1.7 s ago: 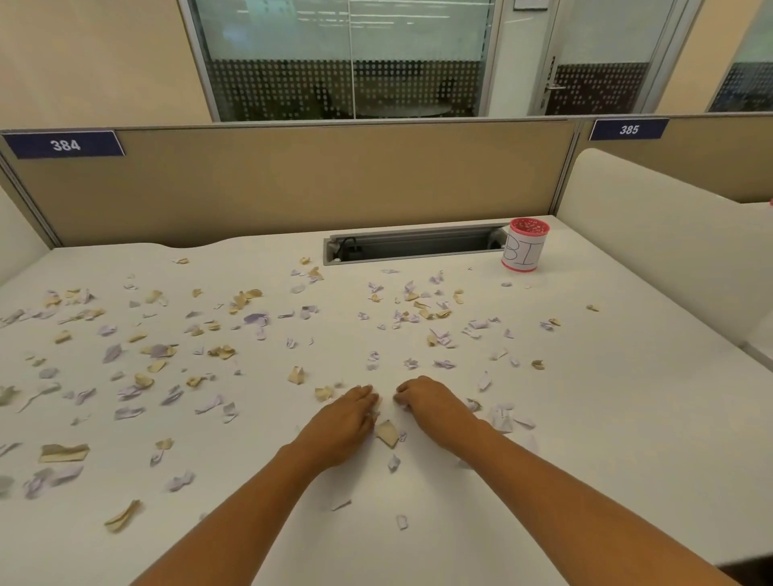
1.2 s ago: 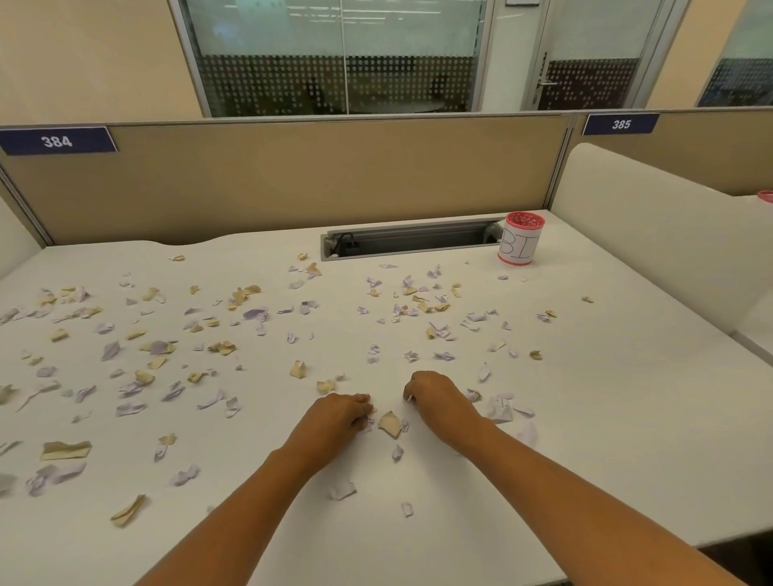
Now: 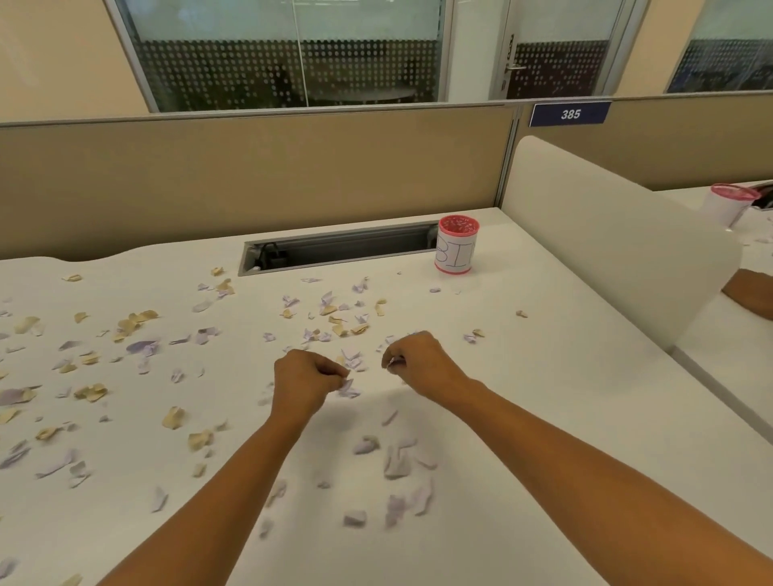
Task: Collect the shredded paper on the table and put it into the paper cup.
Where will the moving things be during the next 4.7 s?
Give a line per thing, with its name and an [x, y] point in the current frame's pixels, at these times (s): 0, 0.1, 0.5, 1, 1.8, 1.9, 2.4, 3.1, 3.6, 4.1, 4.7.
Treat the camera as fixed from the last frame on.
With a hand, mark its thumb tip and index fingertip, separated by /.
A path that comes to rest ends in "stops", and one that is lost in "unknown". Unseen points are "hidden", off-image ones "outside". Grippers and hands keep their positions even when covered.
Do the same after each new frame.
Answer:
lilac paper scraps: [345, 384] [367, 364] [411, 287] [441, 231] hidden hidden hidden hidden hidden hidden hidden
lilac paper scraps: [393, 360] [418, 339] [468, 239] [453, 225] hidden hidden hidden hidden hidden hidden hidden
small lilac paper scraps: [435, 290] [435, 290] [435, 290] [435, 290] [435, 290] [435, 290] [435, 290] [448, 275] [458, 264] [457, 220] hidden
left hand: [342, 379]/[345, 371] [365, 361]/[366, 352] [411, 277]/[400, 277] [441, 225]/[434, 226] [454, 224]/[456, 230] [448, 251]/[448, 255] [428, 313]/[416, 299] stops
right hand: [390, 360]/[383, 360] [414, 336]/[407, 336] [461, 243]/[458, 237] [454, 223]/[452, 217] [502, 246]/[494, 246] [502, 266]/[496, 266] [462, 310]/[482, 293] [448, 301]/[442, 301] [460, 259]/[455, 257] [454, 222]/[455, 214] [455, 295]/[450, 295]

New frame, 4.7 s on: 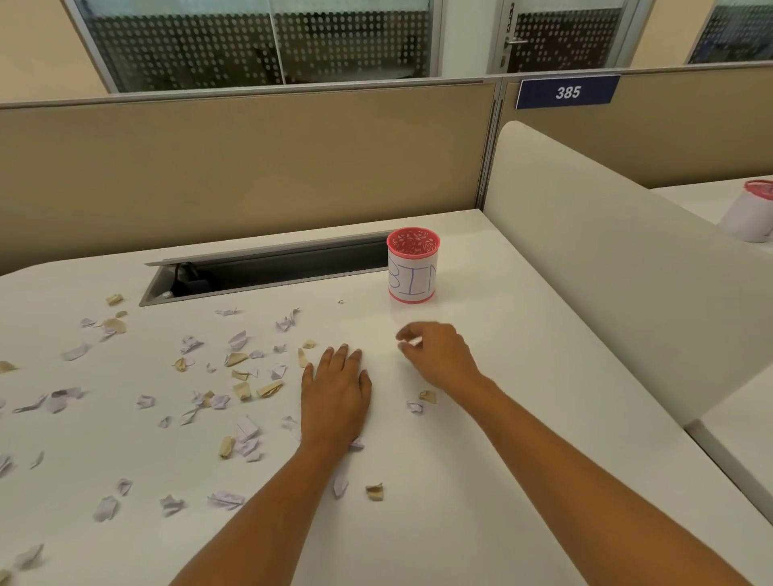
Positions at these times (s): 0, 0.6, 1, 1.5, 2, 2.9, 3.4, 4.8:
lilac and tan paper scraps: [422, 402] [414, 338] [410, 298] [404, 249] hidden hidden hidden hidden
tan and lilac paper scraps: [374, 492] [374, 492] [374, 492] [374, 492] [374, 492] hidden hidden [391, 308]
left hand: [360, 367]/[354, 342] [360, 367]/[353, 343] [360, 367]/[353, 343] [359, 366]/[354, 342] [360, 367]/[355, 342] [299, 412]/[303, 384] [281, 440]/[283, 407] [288, 425]/[290, 402]
right hand: [400, 340]/[396, 337] [411, 424]/[394, 401] [413, 390]/[400, 383] [408, 250]/[401, 253] [400, 249]/[394, 249] [345, 469]/[340, 426] [342, 498]/[301, 468] [391, 306]/[379, 302]

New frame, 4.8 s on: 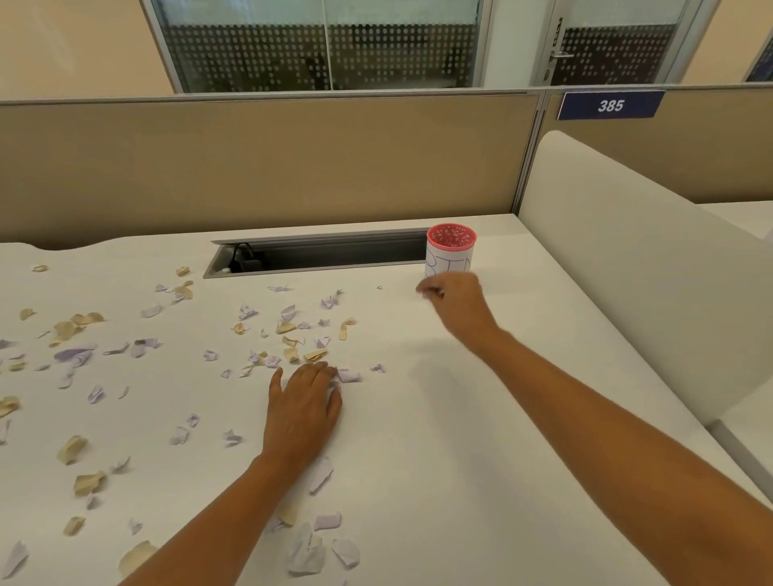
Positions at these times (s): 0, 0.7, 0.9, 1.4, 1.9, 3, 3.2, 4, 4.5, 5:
tan and lilac paper scraps: [430, 290] [445, 231] [444, 234] hidden hidden hidden hidden hidden hidden hidden
lilac paper scraps: [348, 376] [348, 376] [348, 376] [348, 376] [348, 376] [360, 380] [360, 378] [415, 285] [445, 235] hidden
left hand: [332, 386]/[333, 367] [332, 397]/[333, 379] [332, 397]/[333, 379] [331, 394]/[329, 378] [330, 391]/[322, 380] [322, 390]/[320, 374] [323, 389]/[320, 374] [348, 382]/[346, 369] [377, 360]/[373, 351] [378, 367]/[374, 356]
right hand: [430, 288]/[419, 285] [442, 230]/[450, 226] [441, 233]/[449, 229] [403, 309]/[395, 307] [340, 343]/[335, 324] [372, 370]/[359, 373] [371, 367]/[350, 360] [410, 345]/[401, 346] [444, 236]/[446, 232] [444, 228]/[448, 226]

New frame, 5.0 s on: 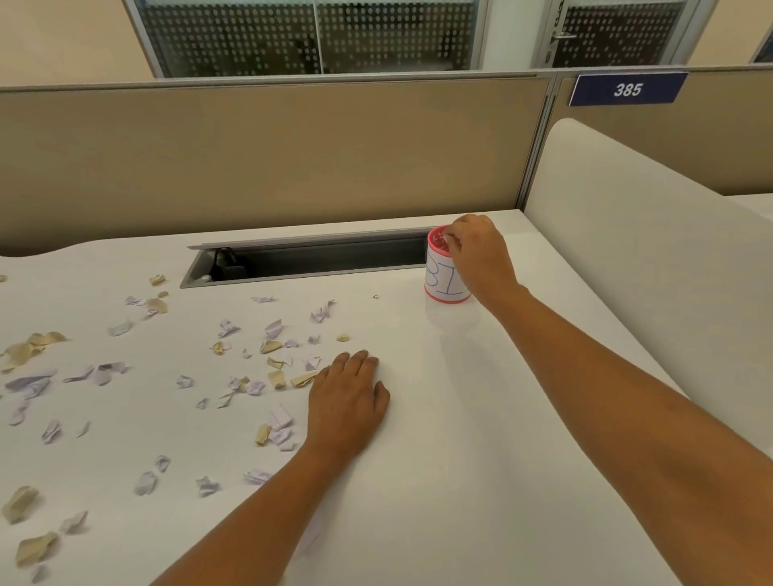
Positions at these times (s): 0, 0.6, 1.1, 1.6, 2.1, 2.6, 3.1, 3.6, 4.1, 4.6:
crumpled lilac paper scraps: [321, 313] [321, 313] hidden hidden hidden [455, 219] hidden hidden hidden hidden
left hand: [375, 392]/[370, 379] [349, 346]/[355, 313] [350, 318]/[343, 289] [380, 306]/[378, 296] [380, 305]/[377, 302] [445, 213]/[452, 212] [443, 228]/[454, 218] [366, 352]/[369, 327] [297, 377]/[285, 348] [310, 373]/[330, 343]
right hand: [447, 233]/[451, 230] [436, 345]/[437, 325] [436, 345]/[437, 325] [435, 345]/[436, 324] [435, 345]/[436, 325] [436, 345]/[437, 325] [436, 346]/[437, 325] [443, 350]/[441, 330] stops

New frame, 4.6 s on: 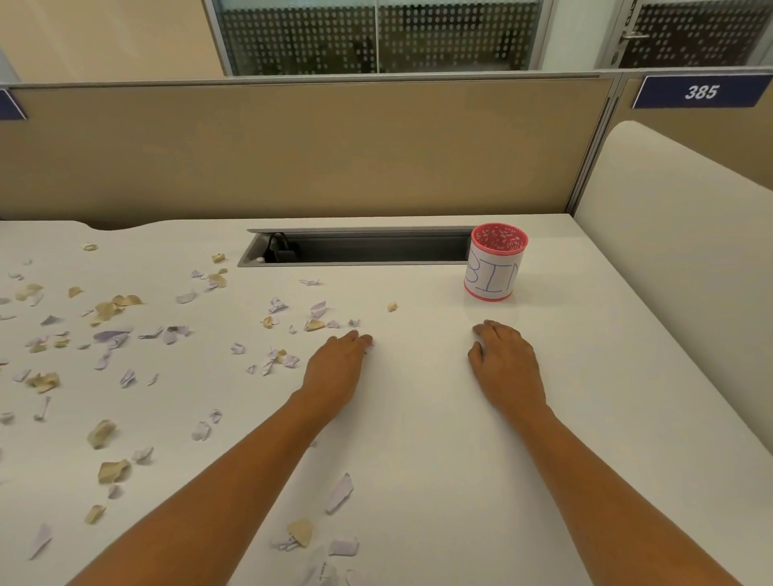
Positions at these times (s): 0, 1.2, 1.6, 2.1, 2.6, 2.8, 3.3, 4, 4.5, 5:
tan and lilac paper scraps: hidden [403, 306] [489, 235] hidden hidden hidden hidden hidden hidden hidden
lilac and tan paper scraps: [316, 318] [316, 318] [316, 318] [316, 318] [316, 318] [316, 318] hidden hidden [371, 320] [491, 225]
left hand: [348, 353]/[368, 327] [415, 299]/[411, 294] [492, 236]/[490, 229] [493, 226]/[507, 222] [451, 286]/[448, 275] [416, 324]/[390, 298] [353, 320]/[331, 296] [358, 318]/[357, 320] [373, 311]/[369, 305] [489, 222]/[487, 219]

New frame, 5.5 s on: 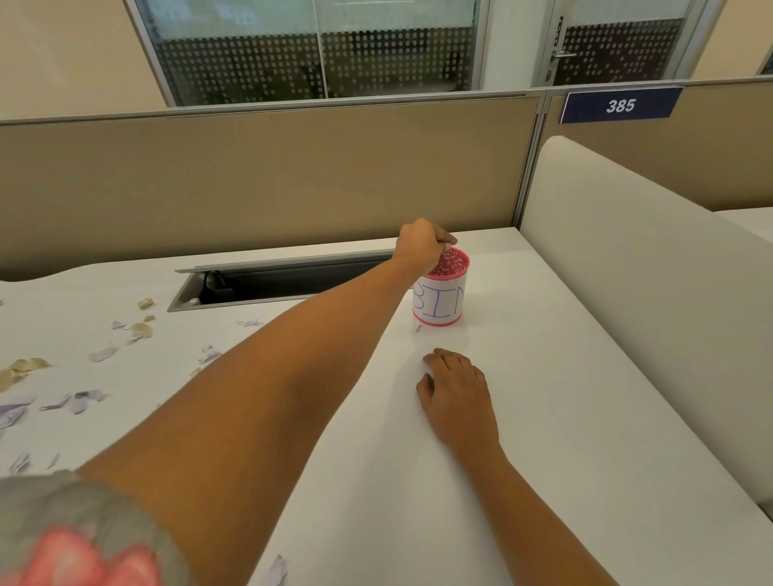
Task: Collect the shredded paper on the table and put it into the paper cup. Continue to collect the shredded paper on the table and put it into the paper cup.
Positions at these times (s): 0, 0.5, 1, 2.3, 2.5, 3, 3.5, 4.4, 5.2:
pale lilac paper scraps: [249, 323] [249, 323] [249, 323] [294, 342] [301, 344] [317, 351] [330, 307] hidden hidden
left hand: [442, 243]/[448, 241] [397, 302]/[392, 304] [416, 317]/[406, 315] [300, 344]/[295, 325] [305, 350]/[305, 328] [308, 354]/[308, 354] [330, 306]/[326, 302] [430, 253]/[438, 240] [231, 517]/[248, 491]
right hand: [431, 378]/[429, 362] [430, 373]/[427, 355] [430, 374]/[428, 355] [431, 377]/[429, 357] [431, 377]/[429, 357] [430, 375]/[428, 355] [431, 375]/[429, 355] [430, 376]/[428, 355] [397, 482]/[388, 453]

